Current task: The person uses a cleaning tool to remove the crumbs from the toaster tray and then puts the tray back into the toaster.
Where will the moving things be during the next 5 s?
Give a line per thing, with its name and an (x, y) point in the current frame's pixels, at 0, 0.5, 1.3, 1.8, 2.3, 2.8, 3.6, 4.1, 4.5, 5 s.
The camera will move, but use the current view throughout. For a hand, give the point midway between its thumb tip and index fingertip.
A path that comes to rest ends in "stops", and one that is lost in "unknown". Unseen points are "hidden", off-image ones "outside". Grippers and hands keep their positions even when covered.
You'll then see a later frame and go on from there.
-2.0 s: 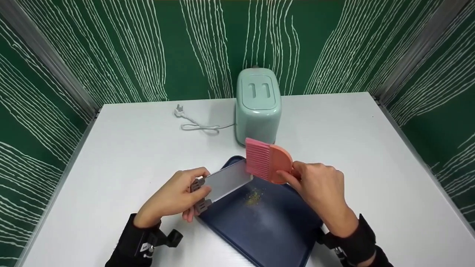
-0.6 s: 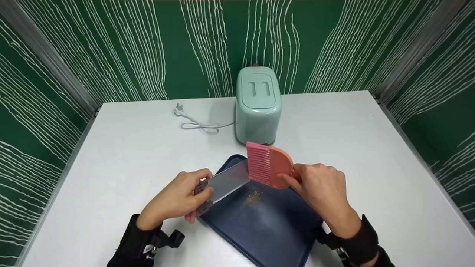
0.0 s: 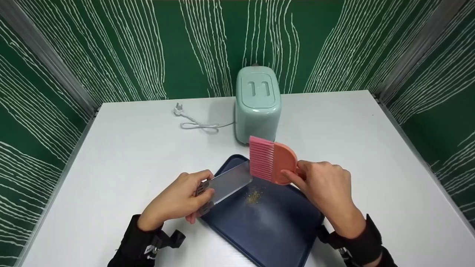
metal crumb tray: (226, 184) (225, 184) (227, 184) (225, 184) (224, 185) (226, 180) (235, 178) (237, 178) (235, 177) (233, 176)
orange hand brush with pink bristles: (276, 162) (272, 168) (275, 164) (271, 169) (264, 175) (266, 191) (255, 215) (259, 206) (263, 200) (269, 192)
left hand: (224, 190) (224, 190) (224, 190) (224, 189) (226, 189) (227, 187) (234, 187) (230, 189) stops
right hand: (304, 177) (299, 181) (303, 179) (299, 182) (291, 187) (297, 199) (284, 215) (288, 209) (292, 204) (298, 197)

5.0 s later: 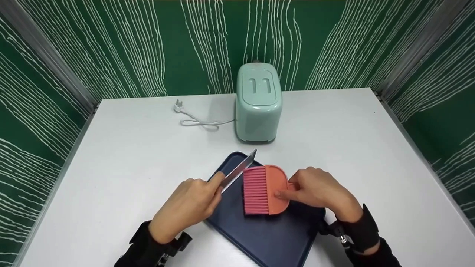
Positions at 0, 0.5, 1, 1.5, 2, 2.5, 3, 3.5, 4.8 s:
metal crumb tray: (234, 174) (232, 172) (234, 174) (234, 174) (234, 174) (235, 174) (234, 173) (235, 174) (219, 191)
orange hand brush with pink bristles: (269, 190) (275, 185) (273, 183) (275, 187) (273, 189) (274, 187) (275, 190) (270, 197) (251, 171)
left hand: (229, 186) (226, 185) (227, 187) (226, 186) (227, 187) (227, 187) (227, 187) (228, 185) (241, 186)
right hand: (298, 195) (304, 191) (302, 191) (304, 193) (303, 195) (303, 194) (305, 195) (301, 200) (279, 184)

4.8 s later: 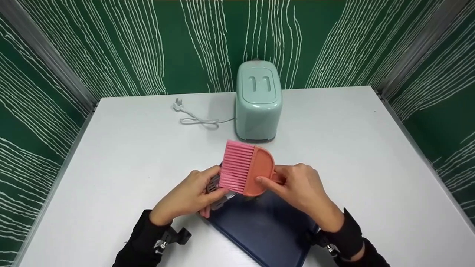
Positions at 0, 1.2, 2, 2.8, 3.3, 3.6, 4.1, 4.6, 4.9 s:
metal crumb tray: (218, 190) (226, 175) (227, 176) (226, 176) (219, 184) (215, 185) (215, 184) (223, 180) (227, 178)
orange hand brush with pink bristles: (251, 170) (271, 161) (277, 150) (280, 159) (260, 167) (254, 171) (249, 178) (260, 172) (269, 166)
left hand: (241, 184) (228, 182) (226, 183) (225, 183) (231, 184) (236, 188) (235, 186) (230, 185) (229, 186)
right hand: (279, 183) (300, 174) (305, 166) (308, 173) (287, 181) (280, 183) (276, 187) (288, 182) (297, 179)

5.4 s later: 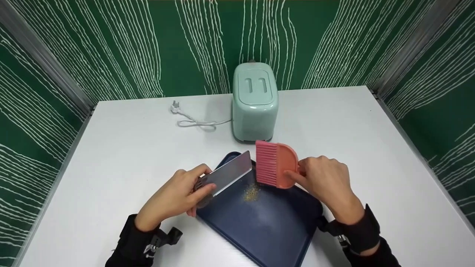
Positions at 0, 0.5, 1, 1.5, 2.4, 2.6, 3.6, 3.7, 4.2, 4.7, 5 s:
orange hand brush with pink bristles: (279, 165) (271, 162) (272, 169) (279, 171) (275, 159) (277, 159) (276, 161) (278, 162) (288, 155) (305, 144) (318, 142)
right hand: (305, 176) (300, 175) (299, 179) (307, 179) (302, 172) (303, 172) (303, 173) (304, 173) (314, 169) (329, 156) (339, 155)

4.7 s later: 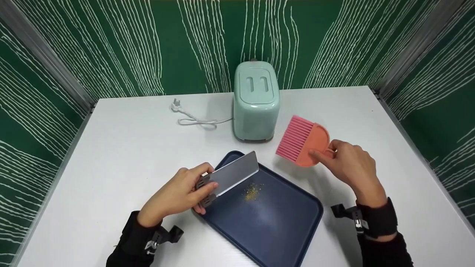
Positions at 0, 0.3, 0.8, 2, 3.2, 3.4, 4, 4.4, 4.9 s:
metal crumb tray: (230, 176) (230, 176) (232, 177) (233, 174) (239, 156) (244, 158) (245, 160) (246, 159) (250, 158)
orange hand brush with pink bristles: (307, 143) (319, 142) (328, 148) (328, 151) stops
left hand: (227, 184) (228, 184) (229, 185) (230, 181) (240, 167) (242, 169) (251, 177) (257, 180) (255, 181)
right hand: (330, 156) (341, 155) (347, 159) (345, 153) (274, 170) (263, 175) (250, 178) (252, 180) (259, 175)

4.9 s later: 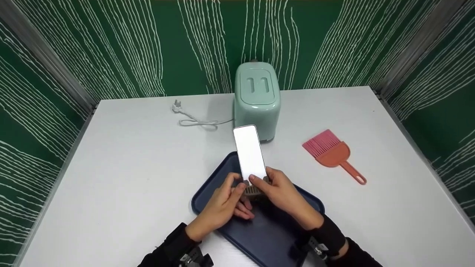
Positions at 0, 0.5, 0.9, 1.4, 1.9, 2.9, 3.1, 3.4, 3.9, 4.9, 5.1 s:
metal crumb tray: (251, 158) (265, 162) (271, 169) (268, 169) (263, 165) stops
left hand: (256, 181) (258, 185) (264, 188) (258, 156) (258, 132) (261, 109) stops
right hand: (259, 175) (273, 176) (288, 185) (279, 181) (270, 176) (269, 170) (268, 169) (266, 168) (273, 171) (280, 167) (278, 168)

